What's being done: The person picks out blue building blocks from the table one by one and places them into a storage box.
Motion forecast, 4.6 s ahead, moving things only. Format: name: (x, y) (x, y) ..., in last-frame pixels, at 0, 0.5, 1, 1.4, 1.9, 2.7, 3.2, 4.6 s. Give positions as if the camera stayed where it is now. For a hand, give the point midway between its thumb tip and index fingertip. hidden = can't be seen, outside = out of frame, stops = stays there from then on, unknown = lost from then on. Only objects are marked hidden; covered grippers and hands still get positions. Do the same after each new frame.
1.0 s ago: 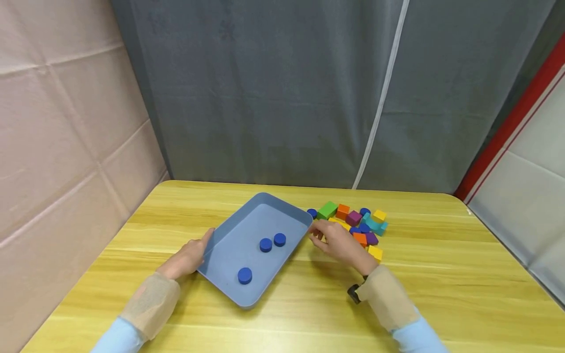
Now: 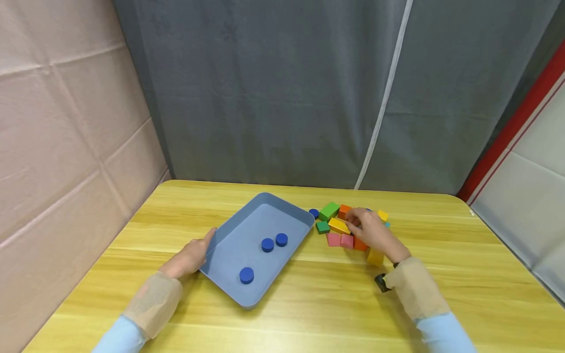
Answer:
blue round block: hidden hidden (367, 228) (367, 228) (367, 230) (368, 233) (368, 232) (344, 222)
right hand: (347, 225) (360, 222) (364, 229) (364, 229) (363, 234) (366, 237) (365, 235) (341, 224)

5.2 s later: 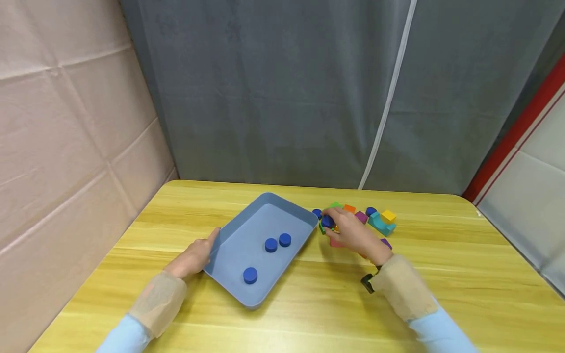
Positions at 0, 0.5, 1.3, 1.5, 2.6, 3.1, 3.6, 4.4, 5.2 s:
blue round block: (328, 222) (314, 222) (290, 238) (286, 243) (275, 257) (274, 259) stops
right hand: (323, 225) (309, 225) (286, 242) (282, 247) (270, 260) (270, 263) (270, 265) (267, 263) (273, 251)

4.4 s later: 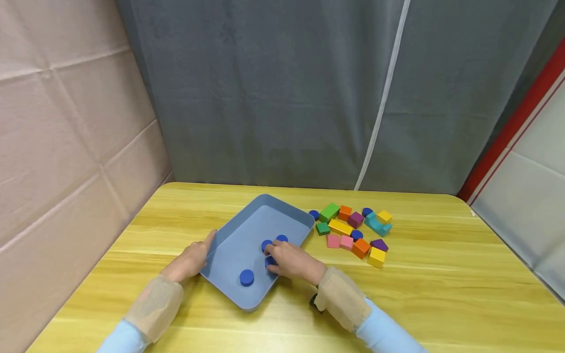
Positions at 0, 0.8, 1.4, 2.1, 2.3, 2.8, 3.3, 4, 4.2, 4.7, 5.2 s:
right hand: (264, 264) (270, 252) (286, 242) (311, 236) (317, 233) (335, 228) (350, 226) (357, 236) stops

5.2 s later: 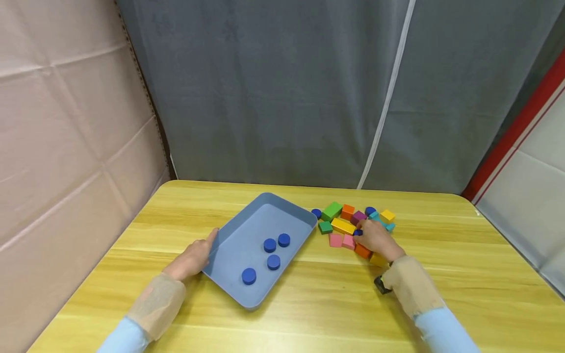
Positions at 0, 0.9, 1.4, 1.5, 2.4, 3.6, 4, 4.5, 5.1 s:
blue round block: (358, 232) (357, 235) (357, 238) (357, 238) (358, 238) (354, 223) (345, 221) (330, 223) (312, 223)
right hand: (357, 235) (357, 240) (357, 244) (357, 245) (358, 242) (353, 224) (343, 221) (327, 225) (309, 225)

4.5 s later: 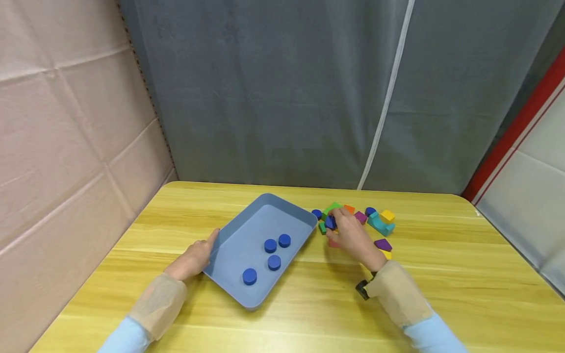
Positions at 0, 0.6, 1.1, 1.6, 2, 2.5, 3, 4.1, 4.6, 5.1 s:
blue round block: (330, 223) (312, 223) (301, 220) (292, 217) (288, 216) (283, 215) (280, 218) (276, 232) stops
right hand: (328, 225) (309, 226) (297, 222) (289, 219) (284, 217) (280, 216) (277, 220) (273, 232) stops

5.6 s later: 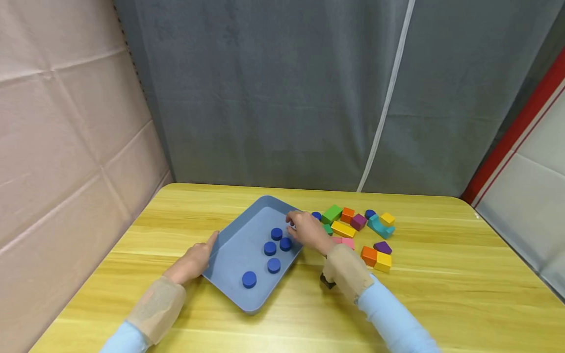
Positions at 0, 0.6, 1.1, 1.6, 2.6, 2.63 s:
right hand: (286, 227) (309, 219) (324, 214) (325, 211) (315, 213) (315, 213)

